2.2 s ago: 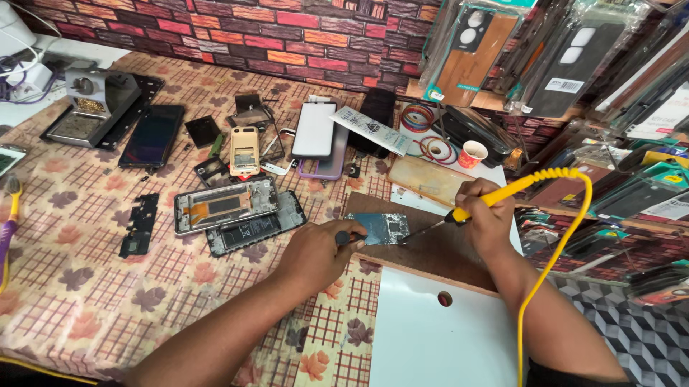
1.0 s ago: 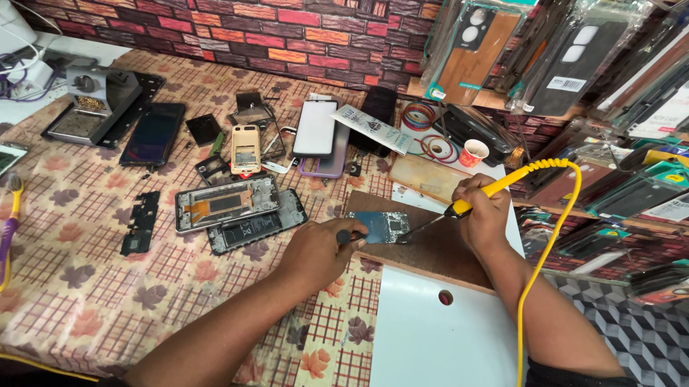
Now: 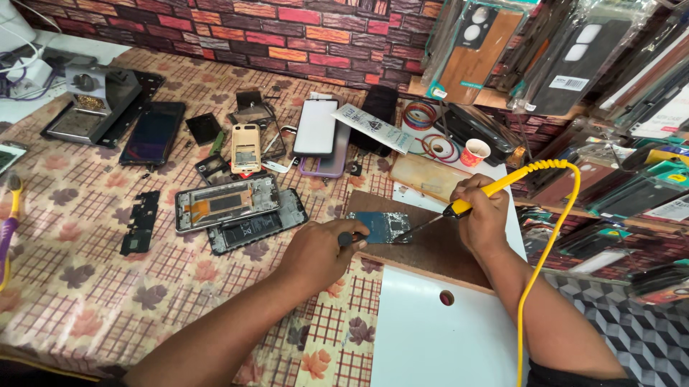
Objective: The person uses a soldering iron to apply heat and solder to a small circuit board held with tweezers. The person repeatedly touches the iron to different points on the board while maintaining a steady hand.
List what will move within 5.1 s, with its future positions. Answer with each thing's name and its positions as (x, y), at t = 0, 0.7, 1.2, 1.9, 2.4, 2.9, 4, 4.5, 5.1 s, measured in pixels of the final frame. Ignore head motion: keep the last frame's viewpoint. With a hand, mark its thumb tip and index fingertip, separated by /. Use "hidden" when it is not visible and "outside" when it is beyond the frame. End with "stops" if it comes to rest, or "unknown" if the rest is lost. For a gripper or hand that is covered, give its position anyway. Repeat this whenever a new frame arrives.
yellow soldering iron: (482, 192) (480, 214) (487, 193) (483, 208) (484, 194) (485, 191) (478, 232) (486, 192) (483, 193)
right hand: (465, 193)/(469, 198) (454, 212)/(462, 220) (471, 193)/(473, 197) (461, 207)/(468, 214) (469, 193)/(470, 196) (470, 190)/(470, 195) (448, 222)/(462, 231) (471, 190)/(472, 196) (466, 191)/(465, 197)

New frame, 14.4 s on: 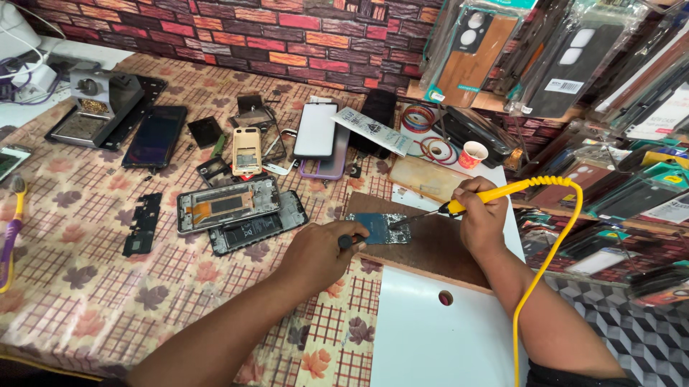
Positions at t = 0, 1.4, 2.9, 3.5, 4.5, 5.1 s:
right hand: (461, 195)/(461, 198) (474, 182)/(474, 189) (466, 185)/(464, 190) (461, 187)/(463, 194) (470, 184)/(470, 189) (462, 187)/(462, 191)

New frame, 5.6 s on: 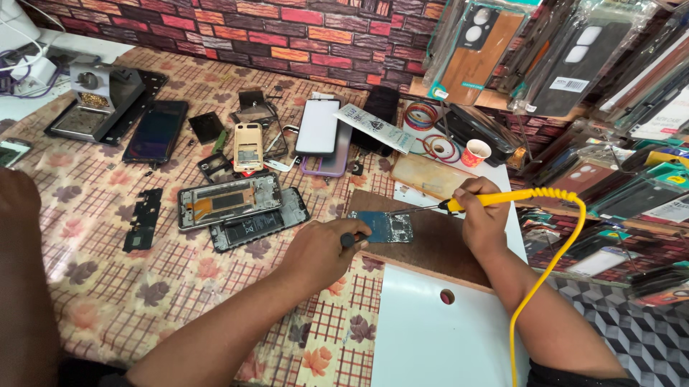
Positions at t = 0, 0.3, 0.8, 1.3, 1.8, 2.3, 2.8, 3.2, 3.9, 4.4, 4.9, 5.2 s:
yellow soldering iron: (481, 200) (486, 197) (484, 191) (483, 194) (490, 189) (488, 188) (486, 187) (483, 188) (488, 187) (487, 187) (486, 189) (494, 185)
right hand: (460, 193)/(463, 200) (467, 190)/(468, 196) (467, 186)/(467, 192) (462, 188)/(464, 195) (475, 180)/(473, 187) (472, 181)/(472, 188) (470, 183)/(468, 186) (466, 184)/(466, 189) (473, 180)/(473, 186) (473, 181)/(470, 186) (470, 186)/(467, 189) (479, 178)/(477, 184)

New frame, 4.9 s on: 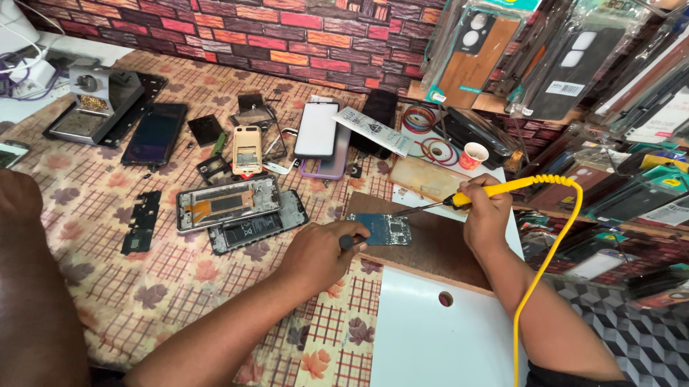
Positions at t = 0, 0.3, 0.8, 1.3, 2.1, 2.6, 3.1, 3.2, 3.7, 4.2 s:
yellow soldering iron: (483, 191) (492, 187) (487, 188) (485, 187) (491, 186) (489, 188) (498, 184) (501, 183) (496, 185) (492, 194)
right hand: (468, 188)/(465, 191) (477, 180)/(475, 186) (473, 182)/(470, 186) (471, 179)/(469, 187) (477, 180)/(475, 185) (474, 184)/(469, 187) (483, 176)/(484, 186) (487, 176)/(487, 184) (482, 180)/(481, 187) (475, 189)/(473, 196)

